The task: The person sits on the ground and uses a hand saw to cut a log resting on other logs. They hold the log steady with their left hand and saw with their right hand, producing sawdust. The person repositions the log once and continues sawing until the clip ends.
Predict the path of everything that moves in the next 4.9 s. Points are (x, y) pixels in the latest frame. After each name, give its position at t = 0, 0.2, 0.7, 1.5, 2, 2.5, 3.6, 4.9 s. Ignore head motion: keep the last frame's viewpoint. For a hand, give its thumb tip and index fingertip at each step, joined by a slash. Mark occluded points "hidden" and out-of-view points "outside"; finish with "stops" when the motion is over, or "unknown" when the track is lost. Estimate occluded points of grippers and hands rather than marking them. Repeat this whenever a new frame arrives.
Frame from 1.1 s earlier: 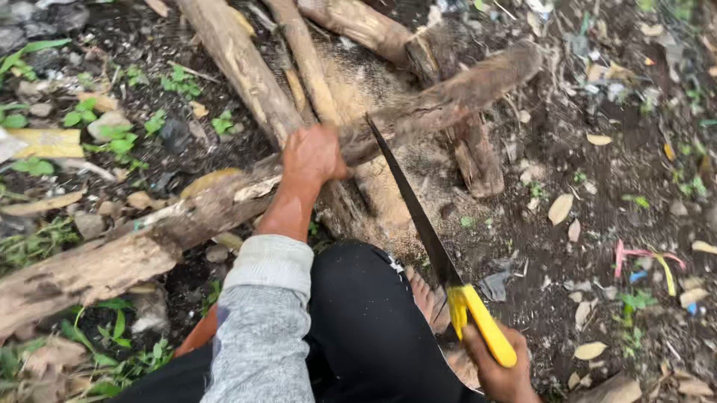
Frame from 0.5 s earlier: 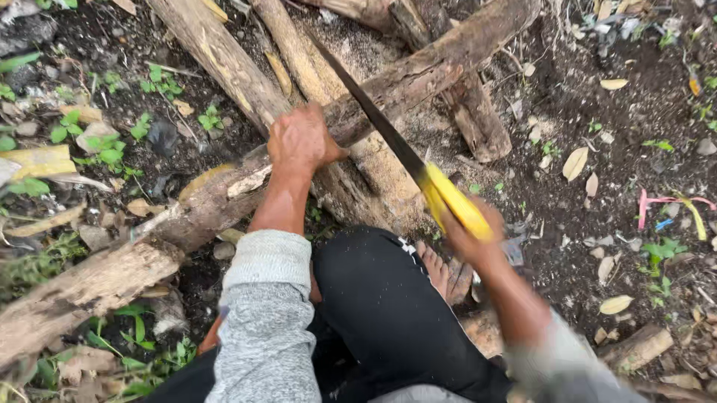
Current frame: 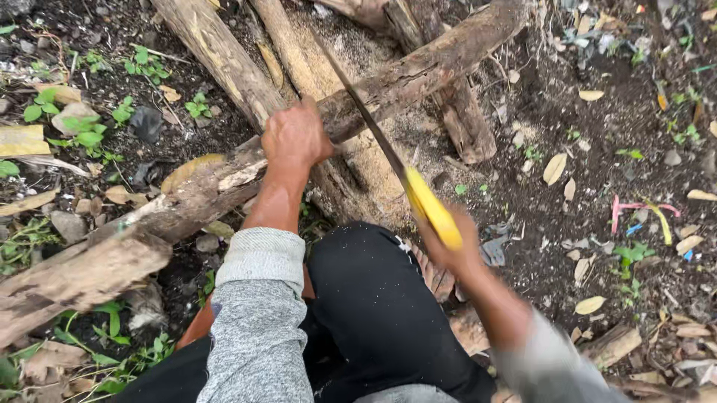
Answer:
hand saw with yellow handle: (394, 159) (371, 111) (370, 117) (363, 102) (345, 77) (338, 71) (385, 75) (506, 182)
long brown log: (252, 168) (251, 169) (255, 174) (256, 175) (251, 175) (243, 174) (245, 177) (274, 193)
left hand: (335, 148)/(301, 112) (333, 153)/(303, 116) (329, 153)/(307, 113) (323, 144)/(310, 111) (333, 150)/(314, 118) (326, 149)/(308, 116) (329, 151)/(311, 111) (308, 163)/(302, 124)
right hand: (409, 208)/(413, 197) (395, 172)/(401, 178) (399, 183)/(406, 184) (394, 165)/(401, 162) (372, 145)/(388, 155) (367, 133)/(382, 142) (425, 127)/(435, 136) (538, 266)/(531, 253)

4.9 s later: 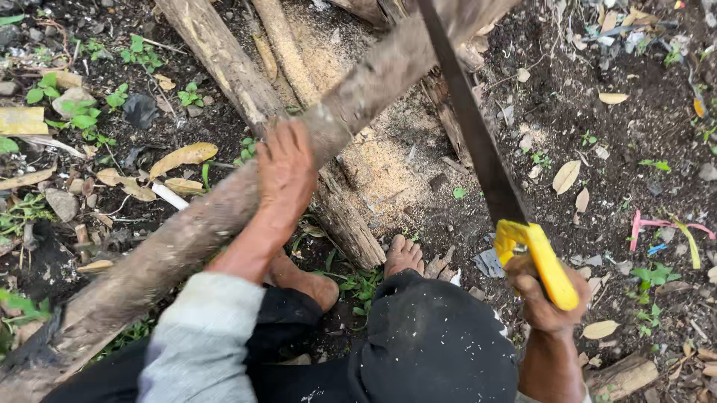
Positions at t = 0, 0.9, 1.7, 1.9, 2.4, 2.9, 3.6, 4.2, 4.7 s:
hand saw with yellow handle: (497, 185) (407, 135) (389, 106) (391, 113) (374, 116) (374, 114) (375, 110) (405, 182) (400, 180)
long brown log: (260, 185) (252, 193) (237, 128) (250, 124) (252, 132) stops
left hand: (297, 156)/(289, 116) (208, 252)/(178, 220) (331, 91)/(304, 62) (347, 72)/(315, 77) (342, 89)/(318, 78) (344, 81)/(320, 80) (343, 84)/(316, 89) (323, 125)/(306, 90) (331, 131)/(308, 92)
right hand: (526, 277)/(522, 263) (451, 195)/(453, 195) (413, 171)/(421, 175) (412, 184)/(421, 184) (399, 182)/(407, 183) (402, 176)/(412, 181) (409, 186)/(414, 198) (424, 233)/(425, 235) (418, 233)/(421, 227)

